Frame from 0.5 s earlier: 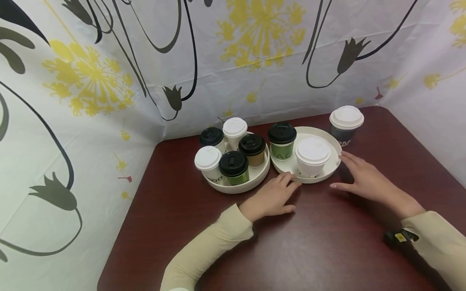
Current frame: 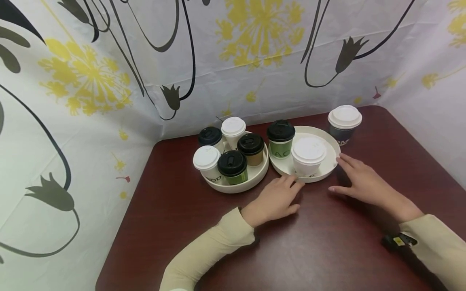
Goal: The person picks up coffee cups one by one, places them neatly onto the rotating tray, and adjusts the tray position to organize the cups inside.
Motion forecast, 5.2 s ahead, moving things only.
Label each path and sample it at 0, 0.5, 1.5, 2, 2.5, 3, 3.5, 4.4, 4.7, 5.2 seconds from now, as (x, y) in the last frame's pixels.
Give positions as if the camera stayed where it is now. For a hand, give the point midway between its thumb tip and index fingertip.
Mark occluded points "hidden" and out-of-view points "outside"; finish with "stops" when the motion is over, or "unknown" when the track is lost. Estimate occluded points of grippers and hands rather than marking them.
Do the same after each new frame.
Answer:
white cup with white lid: (308, 157) (302, 157) (289, 154) (286, 153) (286, 153) (285, 152) (283, 150) stops
green cup with black lid: (281, 138) (282, 135) (288, 129) (290, 128) (291, 127) (292, 127) (293, 125) stops
left hand: (306, 195) (319, 208) (318, 201) (314, 201) unknown
right hand: (338, 174) (335, 181) (322, 192) (321, 189) (340, 145) (350, 113) (345, 112) (351, 108) (352, 107) (344, 113)

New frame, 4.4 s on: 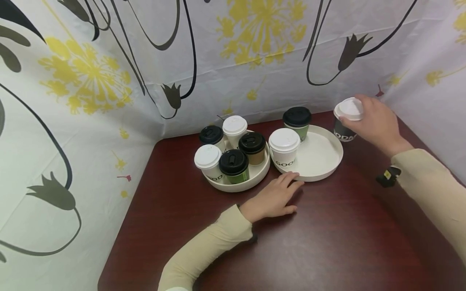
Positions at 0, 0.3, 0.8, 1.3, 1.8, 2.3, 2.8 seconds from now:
dark gray cup with white lid: (348, 120) (351, 116) (342, 122) (329, 136) (321, 147) (319, 154) (319, 154)
left hand: (304, 195) (303, 195) (301, 193) (299, 192) (298, 190) stops
right hand: (354, 107) (355, 106) (347, 111) (333, 127) (324, 139) (322, 145) (322, 147)

